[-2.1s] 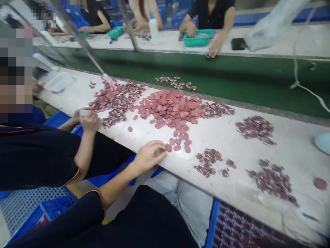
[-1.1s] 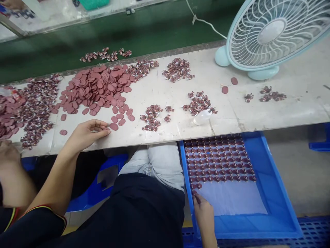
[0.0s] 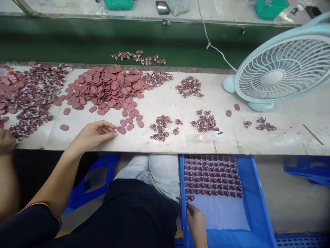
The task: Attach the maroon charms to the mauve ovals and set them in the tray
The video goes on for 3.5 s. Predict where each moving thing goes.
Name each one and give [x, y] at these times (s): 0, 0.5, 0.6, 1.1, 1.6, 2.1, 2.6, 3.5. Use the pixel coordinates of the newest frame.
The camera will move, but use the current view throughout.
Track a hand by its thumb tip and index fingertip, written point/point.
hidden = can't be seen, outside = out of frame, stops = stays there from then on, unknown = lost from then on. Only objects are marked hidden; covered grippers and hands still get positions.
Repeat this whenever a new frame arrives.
pile of maroon charms: [190, 87] [190, 87] [190, 87] [185, 86] [178, 99] [168, 96] [166, 100] [166, 100]
small batch of maroon charms: [139, 58] [139, 58] [139, 58] [139, 58] [139, 58] [139, 58] [167, 47] [178, 43]
left hand: [119, 134]/[115, 128] [112, 133]/[114, 130] [110, 132]/[113, 131] [111, 132]/[116, 132] [110, 131]/[114, 132] [111, 132]/[114, 132] [112, 132]/[115, 133] [116, 131]/[117, 133]

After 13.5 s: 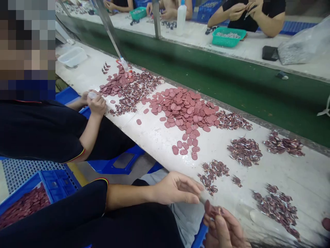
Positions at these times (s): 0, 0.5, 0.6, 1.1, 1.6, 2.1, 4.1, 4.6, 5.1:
mauve oval: [208, 207] outside outside outside outside stops
maroon charm: [216, 211] outside outside outside outside stops
mauve oval: hidden hidden hidden [182, 160] [182, 168] [186, 185] [204, 221] [203, 220] [202, 217]
left hand: [198, 200]/[197, 192] [178, 156]/[177, 153] [177, 157]/[177, 152] [182, 167]/[182, 156] [186, 173]/[184, 163] [187, 185]/[189, 179] [202, 221]/[208, 217] [202, 221]/[208, 218] [200, 217]/[206, 214]

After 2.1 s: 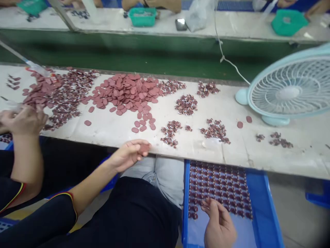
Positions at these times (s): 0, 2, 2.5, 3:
mauve oval: [144, 147] [165, 163] [164, 163] [162, 161]
left hand: [143, 146]/[147, 143] [160, 162]/[170, 160] [160, 162]/[171, 160] [157, 160]/[167, 158]

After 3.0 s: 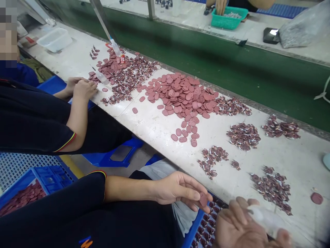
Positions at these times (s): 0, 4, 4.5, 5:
mauve oval: [203, 199] outside outside outside
mauve oval: [174, 137] [173, 136] [178, 146] [178, 154]
left hand: [202, 198]/[207, 196] [176, 138]/[177, 132] [181, 148]/[183, 144] [180, 156]/[182, 151]

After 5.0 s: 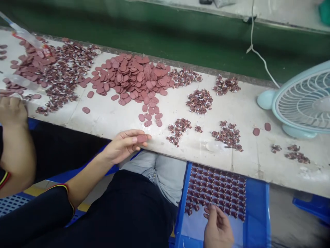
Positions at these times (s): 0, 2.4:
mauve oval: [142, 138] [174, 169]
left hand: [141, 139]/[144, 134] [172, 171]/[177, 164]

